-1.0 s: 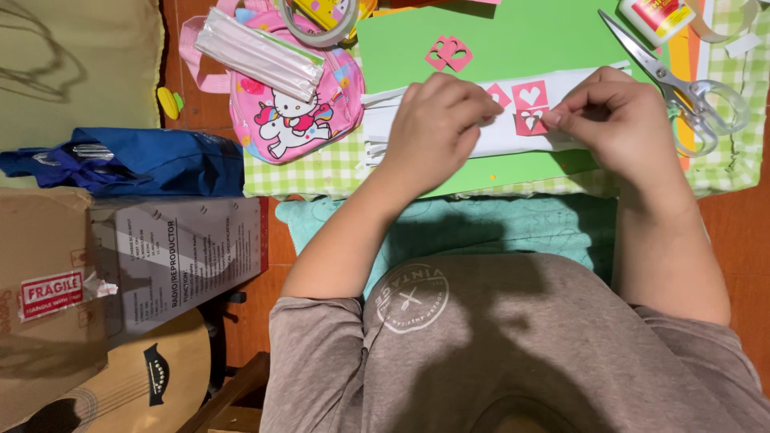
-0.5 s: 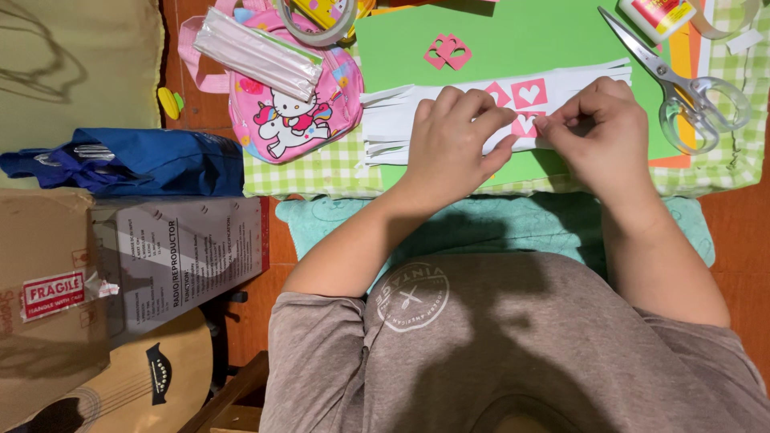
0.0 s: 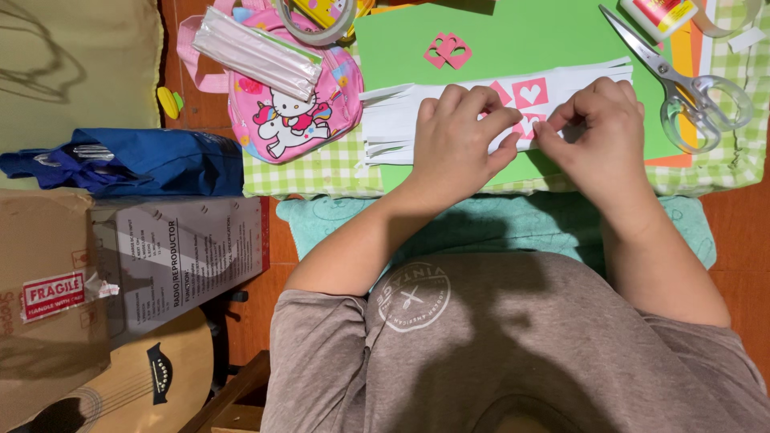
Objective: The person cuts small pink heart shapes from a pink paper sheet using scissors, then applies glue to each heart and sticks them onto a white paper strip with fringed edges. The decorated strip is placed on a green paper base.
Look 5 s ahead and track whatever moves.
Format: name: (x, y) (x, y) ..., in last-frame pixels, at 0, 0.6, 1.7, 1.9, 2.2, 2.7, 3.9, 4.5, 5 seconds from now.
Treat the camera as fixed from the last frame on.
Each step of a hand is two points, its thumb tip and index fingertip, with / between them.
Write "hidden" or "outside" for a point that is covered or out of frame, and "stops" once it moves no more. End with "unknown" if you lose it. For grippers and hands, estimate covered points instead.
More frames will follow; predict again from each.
pink paper square with heart cutout: (455, 52) (455, 52) (455, 52) (455, 52) (455, 52) (455, 52) (454, 63) (466, 57) (489, 70)
white glue bottle with red nozzle: (658, 12) (658, 12) (658, 12) (658, 12) (658, 12) (658, 12) (650, 13) (669, 9) (592, 79)
left hand: (513, 138)/(514, 119) (513, 139)/(517, 120) (517, 139)/(520, 128) (513, 138)/(515, 132) (512, 138)/(515, 122) (513, 142)/(516, 128) (447, 81)/(451, 40) (448, 71)/(455, 55) (469, 81)/(470, 61)
right hand: (543, 129)/(559, 135) (535, 137)/(542, 120) (544, 138)/(554, 131) (545, 140)/(551, 130) (557, 131)/(557, 125) (550, 151)/(540, 137) (661, 39)/(676, 4) (644, 34)/outside (581, 98)/(603, 65)

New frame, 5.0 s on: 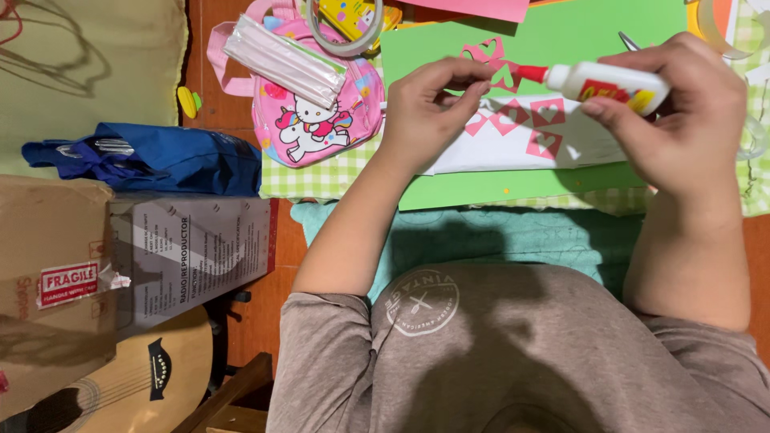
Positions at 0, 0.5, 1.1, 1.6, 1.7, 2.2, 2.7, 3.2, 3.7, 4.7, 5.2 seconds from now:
pink paper square with heart cutout: (505, 76) (502, 79) (497, 81) (502, 83) (502, 82) (504, 82) (505, 82) (505, 79) (507, 79) (514, 80) (480, 53)
white glue bottle with red nozzle: (608, 88) (572, 98) (573, 95) (586, 92) (585, 97) (586, 93) (594, 91) (590, 99) (580, 106) (567, 107) (691, 22)
left hand: (485, 85)/(487, 66) (491, 93)/(493, 65) (496, 99)/(495, 69) (491, 96)/(493, 65) (491, 97)/(494, 66) (489, 94)/(493, 65) (487, 94)/(493, 65) (486, 92)/(491, 62) (487, 91)/(493, 61) (490, 97)/(498, 65) (472, 78)/(474, 53)
right hand: (594, 106)/(617, 76) (565, 108)/(583, 88) (568, 109)/(581, 87) (579, 107)/(596, 84) (580, 110)/(593, 87) (581, 112)/(599, 84) (584, 106)/(603, 81) (579, 112)/(598, 90) (569, 119)/(587, 92) (558, 121)/(575, 95) (665, 40)/(698, 13)

